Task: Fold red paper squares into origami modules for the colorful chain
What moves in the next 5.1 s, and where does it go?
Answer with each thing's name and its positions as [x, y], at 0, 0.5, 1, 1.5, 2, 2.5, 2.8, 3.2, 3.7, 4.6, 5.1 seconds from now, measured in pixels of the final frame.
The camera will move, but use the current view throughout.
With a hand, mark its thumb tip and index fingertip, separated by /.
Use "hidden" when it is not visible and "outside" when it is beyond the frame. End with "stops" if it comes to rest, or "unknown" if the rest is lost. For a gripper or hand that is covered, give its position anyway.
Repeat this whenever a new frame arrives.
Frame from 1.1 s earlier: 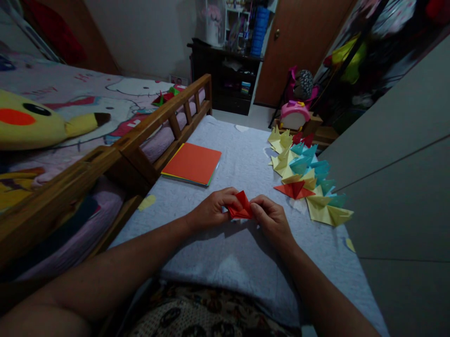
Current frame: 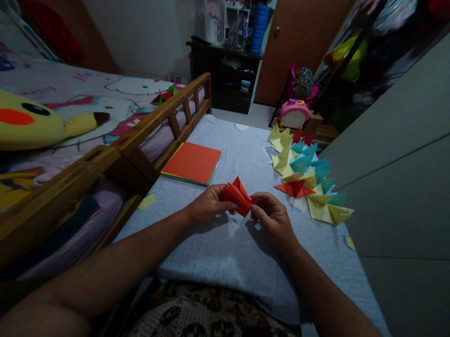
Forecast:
red folded origami paper: [238, 197] [238, 196] [238, 198] [236, 199] [240, 206] [241, 206] [242, 209] [243, 207] [238, 204] [241, 195] [244, 204]
left hand: [239, 207]/[240, 202] [241, 209]/[241, 203] [240, 212]/[240, 197] [243, 212]/[243, 208] [241, 217]/[244, 218] [242, 217]/[245, 218] [241, 221]/[245, 221] [247, 217]/[247, 217] [245, 216]/[243, 190] [251, 210]/[244, 209] [248, 219]/[238, 219]
right hand: [251, 206]/[250, 199] [251, 208]/[247, 205] [251, 207]/[246, 206] [250, 209]/[242, 208] [247, 208]/[245, 212] [247, 208]/[247, 210] [248, 206]/[246, 210] [248, 206]/[246, 209] [246, 211]/[245, 207] [246, 206]/[249, 212] [253, 202]/[256, 210]

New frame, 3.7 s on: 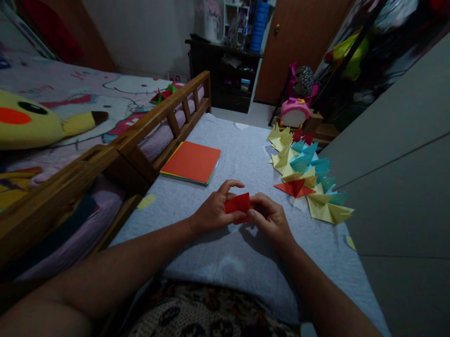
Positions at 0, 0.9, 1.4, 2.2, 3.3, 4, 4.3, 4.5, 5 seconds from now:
red folded origami paper: [238, 203] [241, 194] [244, 204] [239, 205] [248, 195] stops
left hand: [245, 216]/[243, 189] [251, 210]/[244, 208] [248, 219]/[238, 219] [240, 201]/[234, 202] [245, 199]/[243, 202] [240, 197]/[233, 182] [240, 202]/[240, 191] [239, 202]/[240, 191] [240, 202]/[246, 203]
right hand: [246, 211]/[245, 207] [246, 206]/[249, 212] [253, 202]/[256, 210] [242, 213]/[241, 209] [254, 199]/[256, 200] [256, 201]/[256, 194] [255, 200]/[257, 191] [256, 200]/[259, 191] [256, 201]/[260, 192]

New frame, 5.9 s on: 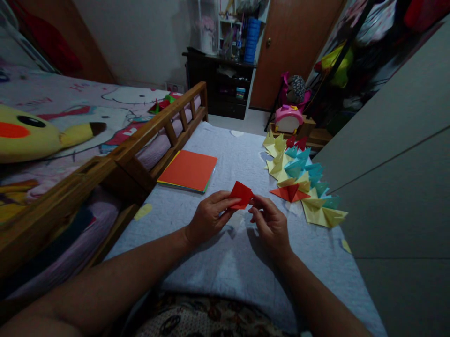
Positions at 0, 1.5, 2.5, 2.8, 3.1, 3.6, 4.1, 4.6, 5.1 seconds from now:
left hand: [234, 208]/[242, 200] [237, 213]/[243, 208] [241, 215]/[242, 214] [242, 215]/[240, 216] [243, 215]/[237, 218] [242, 212]/[235, 212] [241, 211]/[239, 211] stops
right hand: [252, 209]/[251, 197] [250, 215]/[242, 212] [248, 216]/[239, 211] [247, 215]/[242, 215] [247, 212]/[252, 205] [246, 214]/[245, 211] [251, 213]/[249, 206] [245, 216]/[238, 212] [246, 213]/[241, 214]

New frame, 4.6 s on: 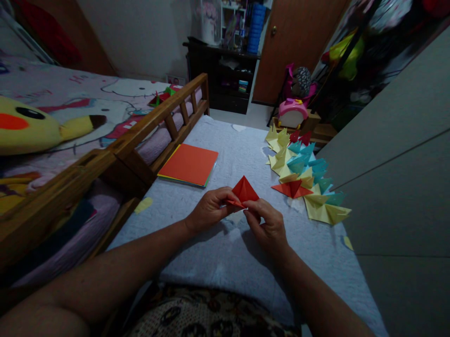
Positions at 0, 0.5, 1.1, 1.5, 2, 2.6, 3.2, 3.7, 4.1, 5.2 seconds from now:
red folded origami paper: [243, 192] [242, 193] [241, 193] [240, 195] [242, 204] [245, 211] [242, 196] stops
left hand: [241, 208]/[240, 208] [241, 208]/[240, 208] [242, 207]/[239, 208] [243, 208]/[237, 187] [245, 216]/[244, 215] [245, 224]/[240, 229] [243, 208]/[245, 207] [240, 205]/[234, 188] [234, 206]/[237, 195] [233, 203]/[244, 201]
right hand: [246, 211]/[239, 207] [247, 209]/[242, 209] [249, 208]/[250, 206] [247, 210]/[249, 203] [243, 211]/[246, 213] [246, 208]/[246, 215] [248, 207]/[253, 191] [249, 206]/[246, 202] [251, 206]/[251, 195] [258, 202]/[257, 197]

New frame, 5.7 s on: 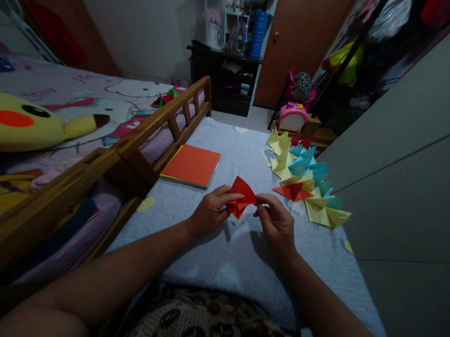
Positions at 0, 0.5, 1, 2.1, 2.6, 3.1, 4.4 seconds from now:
left hand: [234, 205]/[246, 198] [238, 209]/[247, 203] [241, 210]/[248, 208] [243, 214]/[245, 199] [243, 214]/[242, 197] [244, 215]/[239, 211] [247, 214]/[239, 213]
right hand: [259, 207]/[254, 199] [258, 209]/[252, 201] [256, 212]/[253, 200] [253, 216]/[245, 203] [253, 215]/[247, 203] [254, 213]/[244, 205] [252, 217]/[243, 204]

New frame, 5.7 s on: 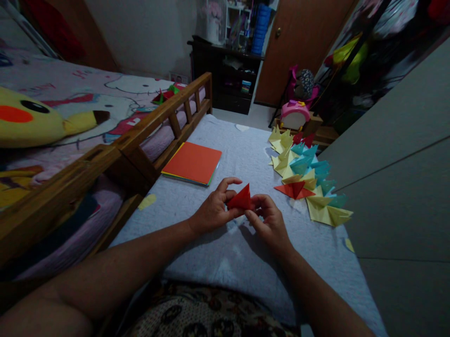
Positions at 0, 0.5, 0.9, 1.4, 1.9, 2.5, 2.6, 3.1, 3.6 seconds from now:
red folded origami paper: [241, 199] [246, 204] [248, 219] [249, 213] [245, 200] [246, 197] [245, 196] [247, 209] [242, 205]
left hand: [246, 213]/[243, 188] [248, 212]/[245, 212] [247, 226]/[245, 226] [250, 222]/[245, 223] [248, 212]/[246, 214] [242, 206]/[237, 211] [240, 204]/[238, 208] [238, 203]/[244, 205] [234, 205]/[241, 205]
right hand: [247, 211]/[249, 205] [246, 210]/[245, 210] [253, 206]/[256, 214] [263, 197]/[259, 207] [247, 207]/[248, 215] [254, 203]/[255, 213] [255, 203]/[251, 208] [256, 209]/[250, 210] [250, 210]/[242, 209]

